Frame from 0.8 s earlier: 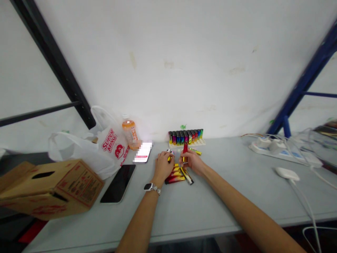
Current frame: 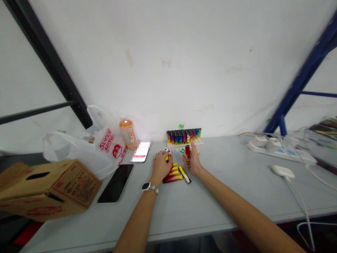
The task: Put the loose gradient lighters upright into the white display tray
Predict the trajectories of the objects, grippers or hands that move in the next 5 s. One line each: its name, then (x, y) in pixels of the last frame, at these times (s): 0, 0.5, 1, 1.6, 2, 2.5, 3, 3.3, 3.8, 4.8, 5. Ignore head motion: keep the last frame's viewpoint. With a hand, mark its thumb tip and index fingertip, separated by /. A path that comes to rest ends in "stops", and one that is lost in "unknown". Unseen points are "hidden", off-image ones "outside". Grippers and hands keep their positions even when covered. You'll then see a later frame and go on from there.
red-gold gradient lighter: (188, 153) (186, 151) (173, 139) (169, 139) stops
green-gold gradient lighter: hidden hidden hidden hidden hidden (185, 153) (185, 149) (187, 151) (186, 153) (176, 146) (173, 141)
right hand: (188, 143)/(188, 157) (186, 143)/(182, 153) (171, 141)/(170, 135) (167, 138)/(168, 136) (169, 140)/(168, 135) (187, 155)/(188, 151) (179, 146)/(182, 153) (182, 149)/(185, 157) (180, 150)/(184, 158) (175, 144)/(174, 139) (173, 139)/(171, 136)

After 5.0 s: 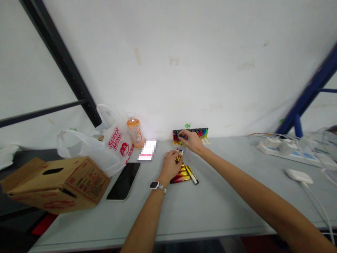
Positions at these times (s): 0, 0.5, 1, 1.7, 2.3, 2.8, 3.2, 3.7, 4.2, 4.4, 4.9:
green-gold gradient lighter: (200, 151) (200, 151) (203, 149) (208, 145) (210, 152) (211, 152) (211, 153) (211, 151) (209, 136) stops
left hand: (182, 158)/(183, 159) (181, 158)/(182, 158) (180, 158)/(179, 156) (193, 152)/(191, 153) (191, 152)/(190, 154) (191, 153)/(190, 155) (191, 153)/(190, 155) stops
right hand: (180, 139)/(178, 135) (179, 139)/(179, 138) (188, 142)/(186, 136) (204, 149)/(204, 146) (208, 143)/(208, 154) unknown

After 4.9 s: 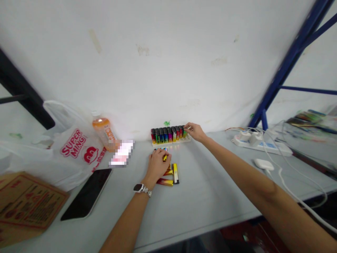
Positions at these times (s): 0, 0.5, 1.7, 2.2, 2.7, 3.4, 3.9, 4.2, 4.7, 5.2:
gold lighter with white label: (176, 174) (176, 174) (179, 145) (185, 147) (185, 149) (184, 150) (181, 154) (192, 138) (188, 131) (188, 131)
left hand: (170, 155)/(169, 157) (168, 155)/(169, 157) (166, 152)/(169, 154) (166, 152)/(169, 154) (166, 153)/(170, 154) (167, 153)/(170, 155) (167, 153)/(170, 155) (168, 154)/(169, 155) (168, 154)/(170, 155) (160, 152)/(162, 150)
right hand: (185, 130)/(183, 129) (179, 148)/(183, 141) (177, 142)/(181, 146) (181, 144)/(183, 153) (182, 146)/(184, 157) (181, 146)/(182, 156) (178, 147)/(180, 148) (191, 135)/(192, 132) (188, 130)/(187, 129) (188, 131)/(186, 126)

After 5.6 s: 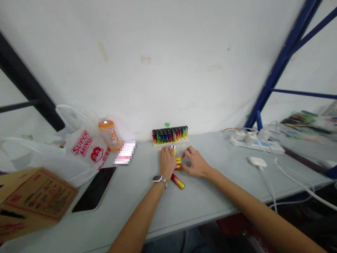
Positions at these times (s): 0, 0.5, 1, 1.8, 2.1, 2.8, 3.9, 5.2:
red-gold gradient lighter: (178, 167) (188, 162) (188, 144) (192, 146) (193, 146) (194, 146) (188, 131) (188, 132)
red-gold gradient lighter: (177, 181) (183, 181) (183, 181) (187, 174) (187, 171) (186, 170) (179, 150) (185, 151)
blue-gold gradient lighter: (168, 149) (177, 146) stops
left hand: (172, 152)/(174, 150) (176, 144)/(179, 146) (171, 145)/(175, 147) (184, 152)/(186, 145) (179, 148)/(181, 145) (181, 169)/(188, 167) (182, 152)/(180, 151) (182, 150)/(175, 138)
right hand: (181, 163)/(182, 157) (185, 165)/(187, 161) (185, 146)/(187, 145) (194, 137)/(188, 147) (194, 138)/(192, 148) (195, 137)/(191, 143) (187, 131)/(186, 130) (186, 140)/(184, 155)

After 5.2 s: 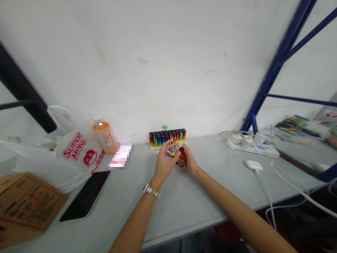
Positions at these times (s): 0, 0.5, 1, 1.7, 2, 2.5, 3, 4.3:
red-gold gradient lighter: (183, 155) (186, 151) (190, 151) (190, 148) (193, 144) (179, 138) stops
magenta-gold gradient lighter: (184, 161) (184, 161) (184, 161) (187, 160) (183, 158) (170, 157) (167, 155) (186, 152)
left hand: (180, 153)/(173, 141) (177, 158)/(178, 155) (181, 165)/(180, 153) (181, 162)/(184, 159) (181, 160)/(183, 158) (174, 152)/(173, 150) (172, 150)/(172, 148) (174, 153)/(175, 154)
right hand: (184, 143)/(182, 158) (181, 146)/(183, 152) (191, 142)/(188, 154) (189, 140)/(186, 144) (188, 143)/(187, 141) (180, 136)/(179, 135) (178, 135)/(177, 135) (187, 142)/(183, 154)

